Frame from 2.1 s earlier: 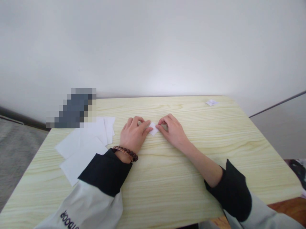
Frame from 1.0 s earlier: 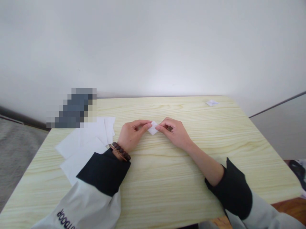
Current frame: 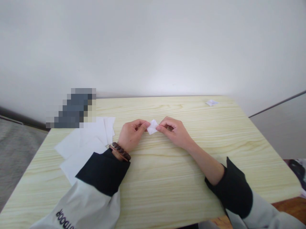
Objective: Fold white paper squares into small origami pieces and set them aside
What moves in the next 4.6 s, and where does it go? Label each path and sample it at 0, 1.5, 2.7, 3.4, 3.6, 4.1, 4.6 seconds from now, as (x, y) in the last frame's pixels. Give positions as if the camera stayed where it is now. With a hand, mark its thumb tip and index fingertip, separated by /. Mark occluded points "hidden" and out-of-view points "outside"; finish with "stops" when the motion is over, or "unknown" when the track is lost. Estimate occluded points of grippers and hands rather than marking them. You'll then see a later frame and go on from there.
left hand: (150, 123)/(150, 127) (154, 127)/(151, 125) (155, 128)/(150, 124) (153, 126)/(150, 125) (152, 125)/(151, 124) (155, 126)/(154, 127) (154, 128)/(153, 131)

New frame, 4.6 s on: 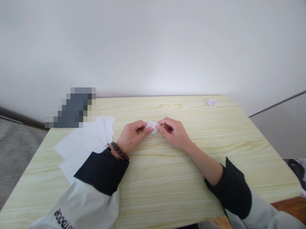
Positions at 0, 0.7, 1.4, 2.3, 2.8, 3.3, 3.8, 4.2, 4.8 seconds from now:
left hand: (154, 127)/(152, 131) (154, 128)/(151, 125) (149, 122)/(149, 123) (150, 130)/(151, 130) (149, 127)/(151, 127) (150, 127)/(151, 127) (148, 126)/(150, 126) (149, 127)/(144, 129) (146, 126)/(145, 128)
right hand: (158, 127)/(157, 129) (158, 125)/(157, 129) (159, 122)/(159, 123) (157, 130)/(154, 131) (157, 128)/(156, 130) (155, 126)/(154, 127) (156, 126)/(154, 127) stops

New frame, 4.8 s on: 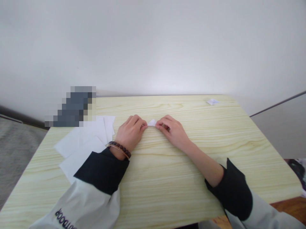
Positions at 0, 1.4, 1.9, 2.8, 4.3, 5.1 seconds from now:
left hand: (146, 125)/(145, 127) (148, 128)/(147, 130) (148, 128)/(146, 130) (151, 127)/(151, 126) (153, 126)/(151, 126) (149, 124)/(147, 126)
right hand: (157, 126)/(156, 128) (156, 126)/(159, 129) (156, 126)/(159, 128) (156, 131)/(155, 128) (159, 125)/(160, 129) (157, 131)/(160, 135)

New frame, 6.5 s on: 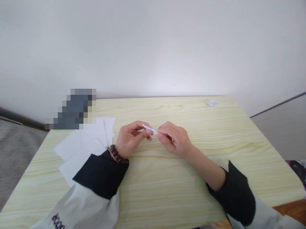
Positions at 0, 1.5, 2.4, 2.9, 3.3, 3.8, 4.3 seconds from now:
left hand: (155, 132)/(152, 132) (155, 129)/(153, 125) (154, 126)/(152, 124) (150, 125)/(149, 126) (153, 124)/(153, 121) (152, 124)/(151, 121) (153, 127)/(152, 126)
right hand: (158, 136)/(158, 138) (157, 135)/(159, 140) (159, 128)/(157, 129) (158, 131)/(157, 134) (157, 130)/(156, 131) (156, 129)/(158, 131) (157, 131)/(156, 133)

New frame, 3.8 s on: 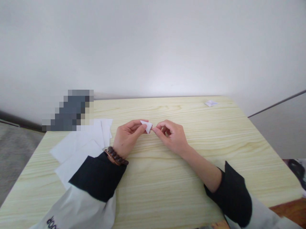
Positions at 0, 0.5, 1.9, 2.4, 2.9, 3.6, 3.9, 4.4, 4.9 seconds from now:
small folded white paper: (148, 126) (151, 130) (150, 126) (151, 128) (152, 130) (153, 130) (154, 131) (155, 132) (154, 129)
left hand: (150, 125)/(149, 122) (151, 128)/(150, 128) (153, 129)/(152, 124) (155, 130)/(154, 123) (152, 132)/(153, 123) (153, 134)/(155, 127) (153, 134)/(156, 128) (152, 134)/(156, 129) (153, 130)/(152, 120)

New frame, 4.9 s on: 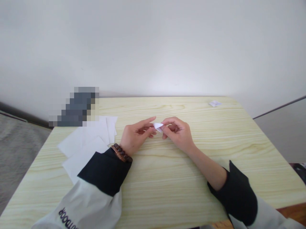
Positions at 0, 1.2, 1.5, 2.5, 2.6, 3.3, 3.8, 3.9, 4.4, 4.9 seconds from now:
left hand: (157, 128)/(156, 118) (159, 130)/(157, 127) (157, 126)/(157, 128) (157, 127)/(155, 125) (157, 127)/(155, 124) (159, 129)/(157, 127) (158, 127)/(156, 126) (158, 129)/(156, 127) (158, 129)/(156, 128) (156, 132)/(158, 129)

